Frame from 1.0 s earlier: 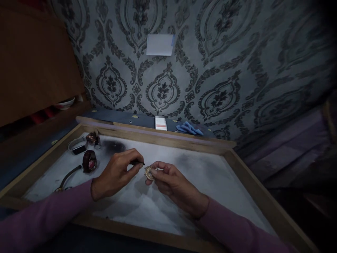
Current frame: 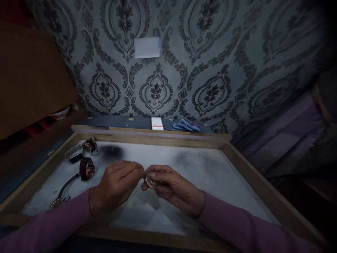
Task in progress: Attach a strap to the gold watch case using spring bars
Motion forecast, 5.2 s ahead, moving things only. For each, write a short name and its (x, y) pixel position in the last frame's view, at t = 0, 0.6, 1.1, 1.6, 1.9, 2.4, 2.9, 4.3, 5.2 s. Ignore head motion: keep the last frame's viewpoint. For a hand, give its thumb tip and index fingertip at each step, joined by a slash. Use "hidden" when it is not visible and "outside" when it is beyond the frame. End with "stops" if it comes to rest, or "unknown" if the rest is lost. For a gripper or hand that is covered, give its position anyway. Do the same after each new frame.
gold watch case: (150, 181) (147, 177) (149, 181) (150, 174) (147, 171) (137, 182) (138, 181) (155, 171) (154, 171)
small dark strap connector: (144, 176) (142, 172) (143, 172) (143, 172) (142, 170) (138, 168) (133, 162) (150, 175) (147, 173)
thin metal spring bar tool: hidden hidden hidden (156, 174) (154, 177) (151, 181) hidden (169, 194) hidden
left hand: (141, 173)/(146, 176) (140, 170)/(142, 173) (141, 173)/(145, 176) (140, 172)/(144, 174) (141, 169)/(142, 173) (142, 168)/(138, 168) (136, 163)/(132, 162) (155, 176)/(151, 176) (150, 173)/(148, 174)
right hand: (147, 175)/(147, 177) (145, 176)/(144, 175) (146, 175)/(147, 176) (151, 186)/(145, 169) (148, 173)/(143, 170) (146, 177)/(145, 177) (139, 185)/(137, 182) (152, 166)/(158, 169) (149, 169)/(156, 170)

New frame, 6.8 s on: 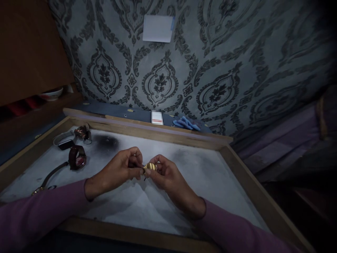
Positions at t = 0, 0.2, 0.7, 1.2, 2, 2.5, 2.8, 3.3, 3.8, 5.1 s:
gold watch case: (151, 167) (152, 170) (152, 172) (152, 172) (154, 173) (155, 175) (156, 172) (158, 171) stops
left hand: (145, 173)/(141, 165) (144, 173)/(142, 167) (143, 174)/(141, 168) (144, 174)/(140, 166) (141, 173)/(138, 163) (140, 173)/(141, 169) (143, 173)/(143, 169) (144, 177)/(143, 179) (146, 170)/(147, 178) (147, 168)/(145, 171)
right hand: (142, 171)/(150, 168) (140, 173)/(149, 171) (144, 175)/(149, 175) (143, 174)/(147, 175) (142, 174)/(144, 174) (143, 177)/(144, 178) (143, 177)/(146, 176) (143, 174)/(148, 174) stops

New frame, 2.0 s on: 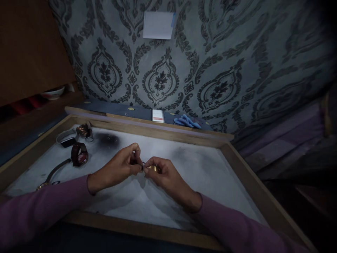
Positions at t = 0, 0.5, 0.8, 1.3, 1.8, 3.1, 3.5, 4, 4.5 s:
gold watch case: (154, 169) (155, 171) (157, 168) (158, 167) (159, 165) (159, 166) (154, 163) (162, 167) hidden
left hand: (142, 169)/(138, 160) (141, 170)/(141, 165) (143, 169)/(143, 165) (144, 172)/(144, 175) (147, 166)/(147, 173) (147, 165)/(145, 167) (143, 165)/(141, 166) (141, 170)/(141, 169) (143, 175)/(143, 174)
right hand: (142, 170)/(144, 171) (143, 173)/(144, 175) (144, 173)/(146, 172) (143, 170)/(148, 170) (145, 166)/(149, 166) (142, 165)/(148, 167) (149, 162)/(146, 157) (156, 160)/(158, 163) (168, 194)/(165, 200)

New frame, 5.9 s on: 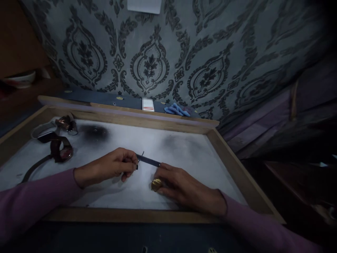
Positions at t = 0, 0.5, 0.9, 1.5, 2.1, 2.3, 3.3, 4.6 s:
gold watch case: (156, 184) (155, 176) (142, 179) (140, 178) (140, 162) (140, 161) (140, 163) (140, 160)
left hand: (137, 170)/(136, 169) (137, 170)/(137, 167) (137, 167)/(136, 166) (139, 165)/(136, 165) (135, 166)/(135, 165) (135, 166)/(135, 166) (137, 168)/(135, 167) (137, 162)/(135, 164)
right hand: (157, 189)/(153, 188) (150, 175)/(155, 179) (134, 169)/(136, 176) (132, 166)/(134, 176) (138, 159)/(142, 161) (139, 157)/(142, 161) (136, 161)/(141, 165) (137, 158)/(141, 164)

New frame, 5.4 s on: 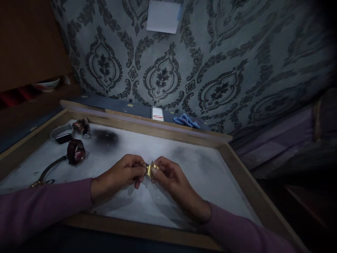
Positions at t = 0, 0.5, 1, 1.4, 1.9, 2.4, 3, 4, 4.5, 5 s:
gold watch case: (152, 171) (152, 171) (151, 171) (152, 172) (153, 172) (151, 173) (152, 169) (149, 175) (146, 182) (146, 182)
thin metal spring bar tool: hidden hidden hidden hidden hidden hidden hidden (168, 166) (166, 181) (155, 181)
left hand: (148, 172)/(146, 172) (148, 171)/(145, 172) (151, 172)/(145, 172) (152, 172)/(146, 176) (153, 172)/(146, 176) (154, 174)/(147, 178) (150, 170)/(146, 172) (149, 175)/(143, 177) (147, 180)/(142, 183) (149, 181)/(142, 183)
right hand: (149, 167)/(153, 173) (148, 166)/(153, 174) (148, 168)/(152, 174) (148, 169)/(151, 175) (148, 171)/(151, 174) (147, 172)/(151, 176) (147, 165)/(149, 171) (162, 172)/(158, 155) (159, 177)/(163, 169) (155, 182)/(152, 187)

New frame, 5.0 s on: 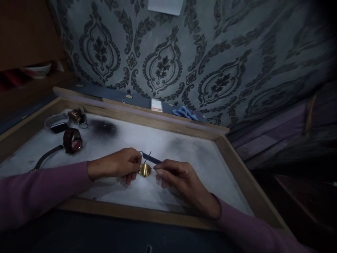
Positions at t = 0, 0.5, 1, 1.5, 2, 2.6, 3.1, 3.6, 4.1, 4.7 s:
thin metal spring bar tool: (154, 169) (144, 169) (144, 171) hidden hidden hidden hidden hidden hidden hidden
left hand: (148, 170)/(141, 171) (144, 170)/(140, 173) (142, 171)/(140, 174) (143, 172)/(141, 174) (141, 171)/(141, 174) (146, 172)/(143, 176) stops
right hand: (154, 170)/(151, 174) (149, 174)/(143, 178) (148, 173)/(145, 177) (148, 174)/(147, 180) (149, 176)/(148, 184) (151, 175)/(147, 174) (150, 174)/(147, 178) (150, 174)/(146, 179) (151, 174)/(148, 181) (151, 174)/(149, 182)

